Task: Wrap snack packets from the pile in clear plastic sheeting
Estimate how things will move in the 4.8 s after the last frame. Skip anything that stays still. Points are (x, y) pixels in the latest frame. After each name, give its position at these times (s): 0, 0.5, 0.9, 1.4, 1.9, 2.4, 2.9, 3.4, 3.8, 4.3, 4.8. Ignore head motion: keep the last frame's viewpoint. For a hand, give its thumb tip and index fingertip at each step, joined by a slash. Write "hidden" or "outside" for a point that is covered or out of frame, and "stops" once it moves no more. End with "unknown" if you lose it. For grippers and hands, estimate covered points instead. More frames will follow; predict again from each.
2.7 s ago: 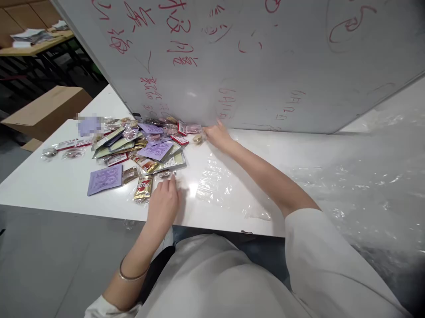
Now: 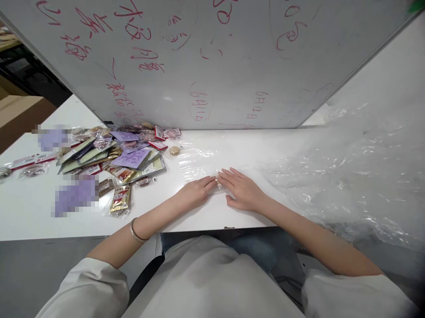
clear plastic sheet: (207, 170) (210, 172) (209, 177) (211, 181) (218, 177) (219, 171) (225, 158) (222, 159) (253, 154) hidden hidden
small snack in clear wrapper: (218, 182) (217, 180) (216, 187) (219, 185) (222, 177) (223, 169) hidden hidden hidden hidden hidden
left hand: (205, 193)/(219, 183) (206, 177)/(209, 171) (199, 194)/(205, 182) (205, 196)/(207, 182) (202, 177)/(207, 169) (200, 176)/(203, 163) (211, 169)/(210, 146) (222, 152)/(220, 152) (235, 148)/(238, 150) (214, 151)/(221, 156) (219, 153)/(227, 160)
right hand: (226, 193)/(216, 180) (221, 172)/(224, 173) (227, 194)/(218, 183) (226, 191)/(221, 183) (230, 173)/(231, 170) (241, 175)/(231, 162) (233, 165)/(236, 143) (225, 170)/(232, 144) (260, 152)/(271, 134) unknown

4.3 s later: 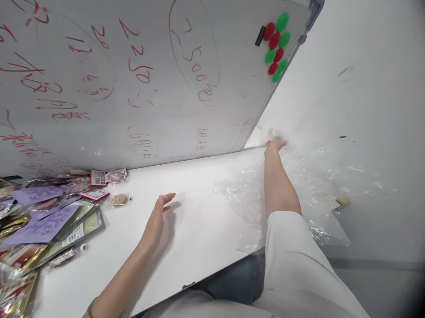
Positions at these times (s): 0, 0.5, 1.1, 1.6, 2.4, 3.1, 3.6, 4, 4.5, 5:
clear plastic sheet: hidden (246, 200) (146, 210) (148, 232) (112, 254) (110, 273) (115, 267) stops
green and silver foil pouch: (70, 231) (70, 231) (70, 231) (70, 231) (70, 231) (70, 231) (70, 231) (76, 233) (120, 213) (173, 226)
purple sachet: (41, 226) (41, 226) (41, 226) (41, 226) (41, 226) hidden hidden (32, 239) (40, 300) (153, 267)
left hand: (161, 196)/(174, 196) (167, 197)/(180, 200) (90, 203)/(120, 203) (110, 227)/(112, 225) (123, 270)/(132, 276) (100, 209)/(109, 187) (61, 223)/(74, 211) (65, 231)/(75, 220) (74, 244)/(77, 245) unknown

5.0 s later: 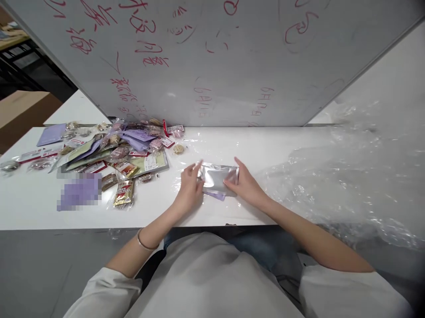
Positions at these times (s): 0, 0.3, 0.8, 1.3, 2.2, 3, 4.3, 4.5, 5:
clear plastic sheet: (212, 177) (212, 177) (212, 177) (212, 179) (216, 169) (214, 177) (219, 166) (214, 166) (212, 165)
green and silver foil pouch: (219, 178) (217, 179) (216, 180) (216, 180) (215, 174) (217, 177) (218, 164) (214, 166) (211, 165)
purple sachet: (214, 194) (217, 198) (217, 198) (217, 198) hidden (216, 175) hidden hidden (209, 165)
right hand: (225, 178)/(232, 157) (222, 211)/(213, 185) (241, 215)/(222, 198) (233, 216)/(226, 197) (228, 175)/(225, 171) (222, 162)/(225, 166) (227, 162)/(229, 152) (231, 175)/(224, 162) (229, 159)/(238, 160)

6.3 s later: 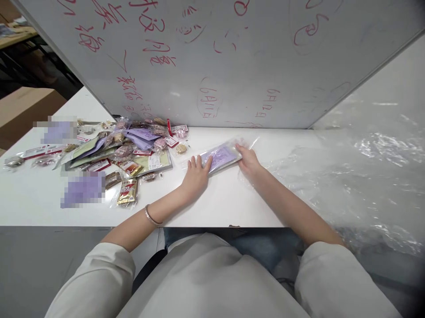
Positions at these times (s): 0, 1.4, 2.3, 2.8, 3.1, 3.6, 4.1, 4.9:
clear plastic sheet: (222, 156) (214, 161) (231, 159) (262, 166) (395, 128) hidden hidden hidden
green and silver foil pouch: (220, 158) hidden (231, 158) (263, 158) (396, 125) hidden hidden hidden
clear plastic sheet: hidden hidden hidden hidden (288, 181) (288, 181) (276, 173) (224, 155)
right hand: (235, 143)/(232, 142) (212, 174)/(211, 155) (238, 161)/(229, 151) (272, 162)/(266, 155) (393, 128)/(390, 124) (330, 122)/(344, 119) (270, 125)/(263, 126) (252, 154)/(249, 155)

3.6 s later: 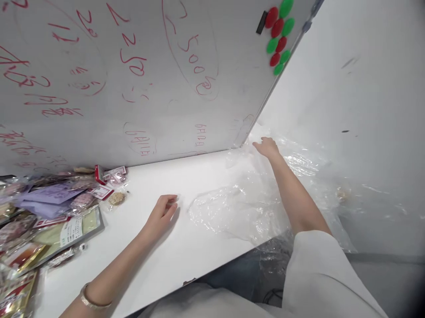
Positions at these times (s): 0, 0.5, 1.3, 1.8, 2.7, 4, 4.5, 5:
clear plastic sheet: (232, 208) (219, 204) (153, 210) (151, 263) (142, 250) stops
gold and red snack packet: (13, 299) (13, 299) (13, 299) (13, 299) (1, 309) (167, 231) stops
brown snack in clear wrapper: (61, 258) (61, 258) (61, 258) (61, 258) (61, 258) (63, 255) (105, 250) (147, 246)
left hand: (175, 204)/(177, 199) (162, 197)/(171, 195) (142, 206)/(142, 208) (111, 210)/(116, 211) outside (63, 263)/(63, 254) (176, 245)/(182, 225) (108, 214)/(115, 195)
right hand: (252, 145)/(259, 140) (201, 161)/(196, 162) (180, 202)/(182, 200) (186, 211)/(180, 214) (194, 194)/(200, 176) (177, 235)/(169, 214) (179, 231)/(174, 208) (181, 230)/(173, 212)

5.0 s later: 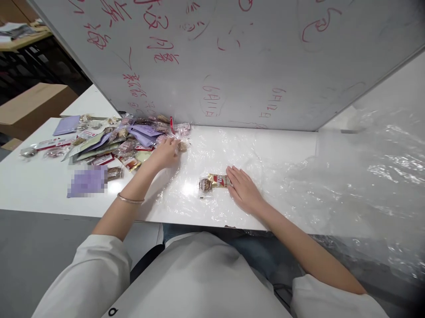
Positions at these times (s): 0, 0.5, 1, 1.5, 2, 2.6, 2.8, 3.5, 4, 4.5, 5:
clear plastic sheet: (212, 177) (212, 177) (212, 177) (212, 177) (212, 177) (212, 177) (212, 177) (212, 177) (212, 177) (212, 177) (223, 171)
gold and red snack packet: (219, 181) (219, 181) (219, 181) (219, 181) (230, 169) hidden hidden hidden (234, 183) stops
brown snack in clear wrapper: (205, 185) (205, 185) (205, 185) (205, 185) (205, 185) (203, 186) (201, 185) (194, 172) (222, 194) stops
gold, orange and white snack packet: (131, 163) (131, 163) (130, 163) (129, 162) (221, 182) (220, 183) (215, 179) stops
left hand: (176, 153)/(181, 141) (189, 151)/(193, 144) (144, 168)/(146, 158) (138, 167)/(143, 160) (218, 197)/(229, 195) (203, 197)/(206, 178) (202, 199)/(205, 178) (185, 176)/(193, 169) (196, 188)/(215, 194) (165, 206)/(180, 198) (168, 179)/(172, 188)
right hand: (229, 185)/(224, 169) (227, 186)/(223, 169) (227, 188)/(221, 172) (228, 187)/(222, 171) (244, 184)/(236, 167) (227, 179)/(215, 173) (227, 178)/(222, 174) (221, 188)/(220, 165) (244, 193)/(234, 182) (259, 227)/(244, 212) (262, 191)/(257, 194)

